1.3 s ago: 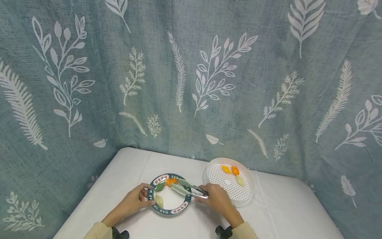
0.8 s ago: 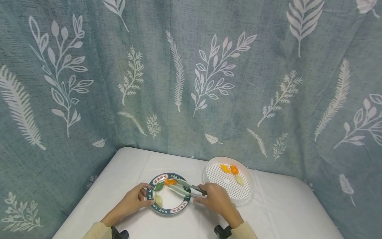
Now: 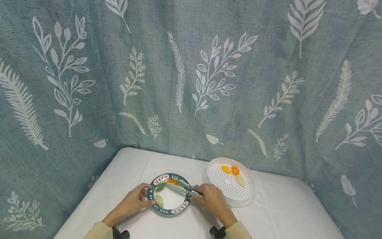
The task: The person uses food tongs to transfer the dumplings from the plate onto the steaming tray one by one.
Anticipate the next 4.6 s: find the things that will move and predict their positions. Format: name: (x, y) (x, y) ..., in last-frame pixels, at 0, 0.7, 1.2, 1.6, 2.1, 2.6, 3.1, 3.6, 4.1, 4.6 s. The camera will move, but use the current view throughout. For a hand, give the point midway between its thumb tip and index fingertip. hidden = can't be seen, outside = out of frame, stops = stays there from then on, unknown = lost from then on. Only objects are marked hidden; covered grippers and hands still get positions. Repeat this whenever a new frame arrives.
green-tipped metal tongs: (187, 190) (199, 188) (215, 186) (226, 186) (238, 187) (244, 187) (243, 187) (243, 186) (244, 183) (238, 186)
orange dumpling: (172, 182) (182, 177) (198, 174) (210, 173) (223, 174) (231, 175) stops
right hand: (197, 191) (207, 188) (222, 187) (233, 187) (244, 189) (250, 189) (249, 191) (250, 192) (249, 187) (243, 189)

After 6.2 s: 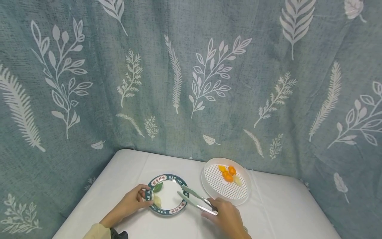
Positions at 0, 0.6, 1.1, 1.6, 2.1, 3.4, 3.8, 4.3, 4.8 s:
green-tipped metal tongs: (201, 202) (185, 212) (180, 212) (178, 209) (176, 208) (193, 201) (202, 196) (220, 189) (228, 185)
pale cream dumpling: (157, 201) (157, 201) (157, 201) (157, 198) (156, 197) (173, 188) (183, 181) (201, 172) (211, 170)
right hand: (208, 205) (193, 213) (188, 213) (187, 211) (184, 208) (199, 202) (209, 198) (224, 190) (233, 187)

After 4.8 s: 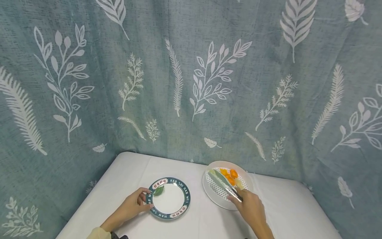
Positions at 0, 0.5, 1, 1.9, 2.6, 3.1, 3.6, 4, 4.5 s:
green-tipped metal tongs: (229, 189) (232, 187) (233, 186) (233, 184) (215, 187) (197, 195) (189, 199) (182, 203) (176, 203)
right hand: (235, 190) (237, 189) (238, 192) (238, 188) (221, 190) (206, 197) (197, 201) (191, 203) (186, 204)

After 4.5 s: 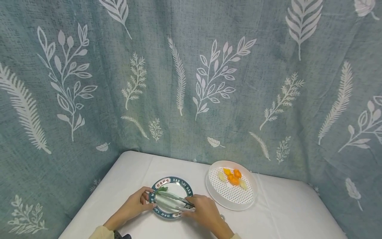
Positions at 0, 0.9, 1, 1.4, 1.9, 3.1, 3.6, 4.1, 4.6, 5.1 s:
green-tipped metal tongs: (178, 202) (185, 196) (184, 196) (182, 195) (180, 197) (181, 196) (192, 192) (206, 190) (225, 191) (239, 193)
green dumpling: (162, 190) (162, 190) (162, 190) (159, 192) (159, 193) (161, 190) (172, 184) (186, 179) (205, 176) (221, 180)
right hand: (188, 203) (195, 196) (194, 196) (193, 196) (190, 196) (190, 195) (200, 193) (213, 192) (231, 192) (245, 195)

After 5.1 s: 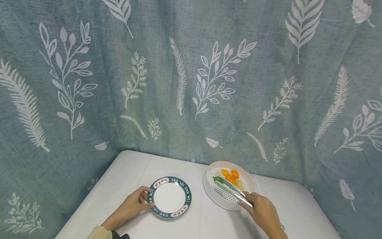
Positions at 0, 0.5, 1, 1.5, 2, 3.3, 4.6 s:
green-tipped metal tongs: (238, 193) (242, 194) (243, 196) (242, 195) (245, 193) (220, 202) hidden
green dumpling: (219, 180) (225, 182) (226, 186) stops
right hand: (243, 195) (249, 198) (250, 201) (250, 199) (250, 196) (227, 205) unknown

